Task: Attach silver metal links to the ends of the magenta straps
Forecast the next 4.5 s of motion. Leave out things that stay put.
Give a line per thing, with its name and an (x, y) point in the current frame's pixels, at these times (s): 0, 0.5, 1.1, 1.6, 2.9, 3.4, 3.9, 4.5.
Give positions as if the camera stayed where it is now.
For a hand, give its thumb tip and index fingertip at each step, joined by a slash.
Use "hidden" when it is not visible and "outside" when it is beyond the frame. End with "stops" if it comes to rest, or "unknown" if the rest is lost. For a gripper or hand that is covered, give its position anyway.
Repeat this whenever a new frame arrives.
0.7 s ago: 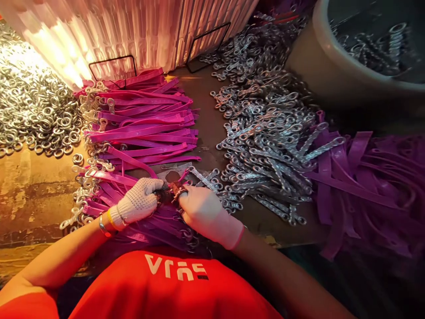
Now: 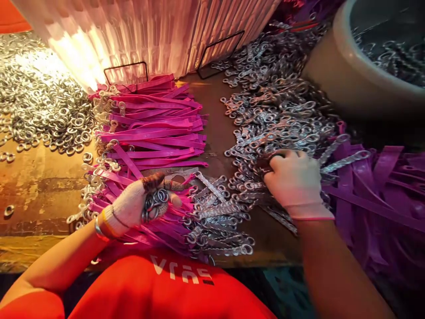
handful of silver rings: (155, 203) (159, 225) (167, 225) hidden hidden (156, 197) (158, 206) (155, 210)
silver metal link: hidden (196, 201) (198, 206) (220, 196) (192, 192) hidden hidden hidden
left hand: (170, 179)/(181, 189) (193, 199)/(189, 200) (195, 197)/(185, 208) unknown
right hand: (276, 166)/(267, 170) (193, 211)/(173, 190) (201, 220)/(195, 214) (220, 209)/(207, 202) (202, 207)/(193, 206) unknown

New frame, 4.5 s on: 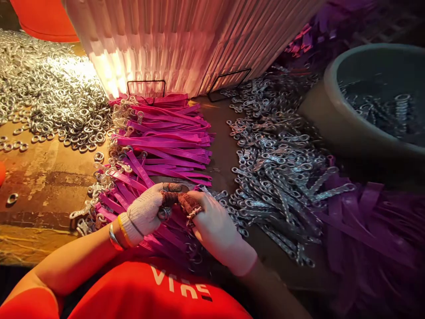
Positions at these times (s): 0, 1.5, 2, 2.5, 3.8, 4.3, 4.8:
silver metal link: (193, 213) (243, 210) (200, 195) (197, 196) hidden hidden hidden
silver metal link: hidden hidden hidden hidden hidden (312, 187) (189, 211)
right hand: (196, 213)/(177, 201) (232, 212)/(223, 199) (206, 216)/(195, 212) (204, 212)/(193, 207) (285, 185)/(282, 183) (276, 186)/(269, 177) (188, 208)/(184, 209)

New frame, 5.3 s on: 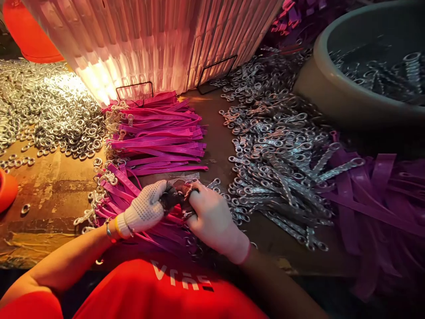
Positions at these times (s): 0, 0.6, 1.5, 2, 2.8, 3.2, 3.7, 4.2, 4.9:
handful of silver rings: hidden hidden hidden hidden (163, 198) hidden hidden hidden (158, 205)
silver metal link: (187, 192) (194, 189) (195, 190) (196, 193) (202, 192) (191, 198) (189, 197) (188, 200) hidden
magenta strap: hidden hidden (154, 169) (149, 165) (149, 176) (141, 181) (137, 183) (139, 181) hidden
left hand: (178, 198)/(173, 203) (179, 192)/(177, 197) (162, 162)/(161, 161) (164, 166)/(170, 160) (185, 177)/(174, 187) (181, 199)/(182, 202) (177, 198)/(177, 203) (177, 199)/(178, 206) (174, 190)/(182, 187)
right hand: (190, 208)/(182, 200) (199, 206)/(188, 195) (200, 204)/(196, 206) (200, 209)/(194, 207) (201, 206)/(187, 197) (197, 207)/(191, 203) (199, 211)/(192, 211) (190, 213)/(191, 214) (275, 162)/(272, 162)

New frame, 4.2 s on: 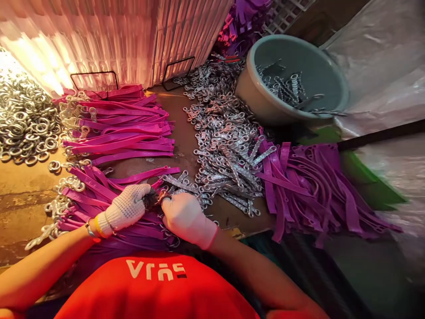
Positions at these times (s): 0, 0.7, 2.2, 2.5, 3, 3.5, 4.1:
handful of silver rings: hidden (134, 207) hidden hidden hidden (142, 198) hidden
silver metal link: hidden hidden (169, 199) (168, 202) (198, 190) (174, 184) (177, 189)
magenta strap: (143, 175) (143, 175) (143, 175) (143, 175) (132, 180) (128, 182) (125, 187)
left hand: (152, 197)/(154, 204) (149, 190)/(156, 185) (167, 198)/(162, 211) (164, 204)/(158, 215) (166, 177)/(168, 177) (157, 177)/(156, 185) (151, 202)/(162, 197)
right hand: (165, 208)/(166, 209) (227, 153)/(224, 154) (174, 212)/(170, 207) (173, 217)/(171, 213) (191, 197)/(179, 197) (178, 200)/(168, 197) (176, 201)/(168, 190)

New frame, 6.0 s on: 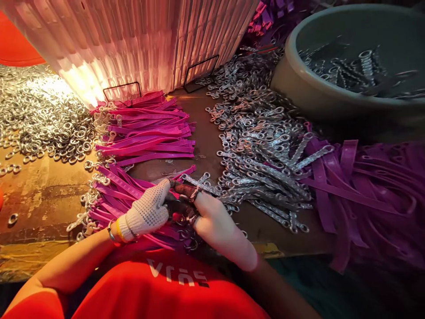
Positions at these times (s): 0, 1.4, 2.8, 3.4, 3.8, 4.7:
silver metal link: (193, 196) (206, 208) (197, 192) (201, 185) (193, 189) (247, 212)
magenta strap: (143, 186) (143, 186) (135, 182) (133, 181) (132, 182) (146, 194)
right hand: (185, 207)/(170, 189) (195, 215)/(192, 214) (201, 205)/(193, 202) (203, 200)/(193, 192) (198, 206)/(196, 203) (223, 219)/(218, 203)

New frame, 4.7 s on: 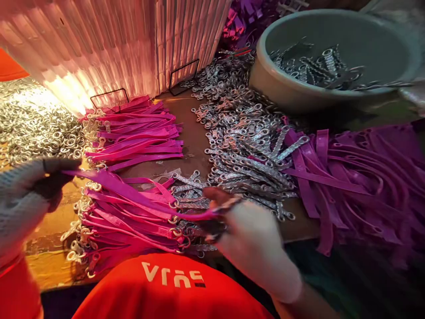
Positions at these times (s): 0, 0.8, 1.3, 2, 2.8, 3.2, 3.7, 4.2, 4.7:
handful of silver rings: hidden hidden (159, 199) (134, 232) hidden hidden hidden hidden hidden
silver metal link: hidden hidden hidden (232, 169) (183, 197) (205, 182) (171, 183) (169, 186) (178, 197)
magenta strap: hidden hidden hidden hidden hidden (129, 159) (122, 170) (122, 173) (131, 172)
right hand: (209, 214)/(203, 199) (183, 211)/(179, 189) (249, 140)/(243, 141) (220, 175)/(206, 165) (183, 201)/(179, 206) (198, 196)/(185, 183) (178, 198)/(172, 197) (179, 203)/(174, 200) (181, 201)/(182, 199)

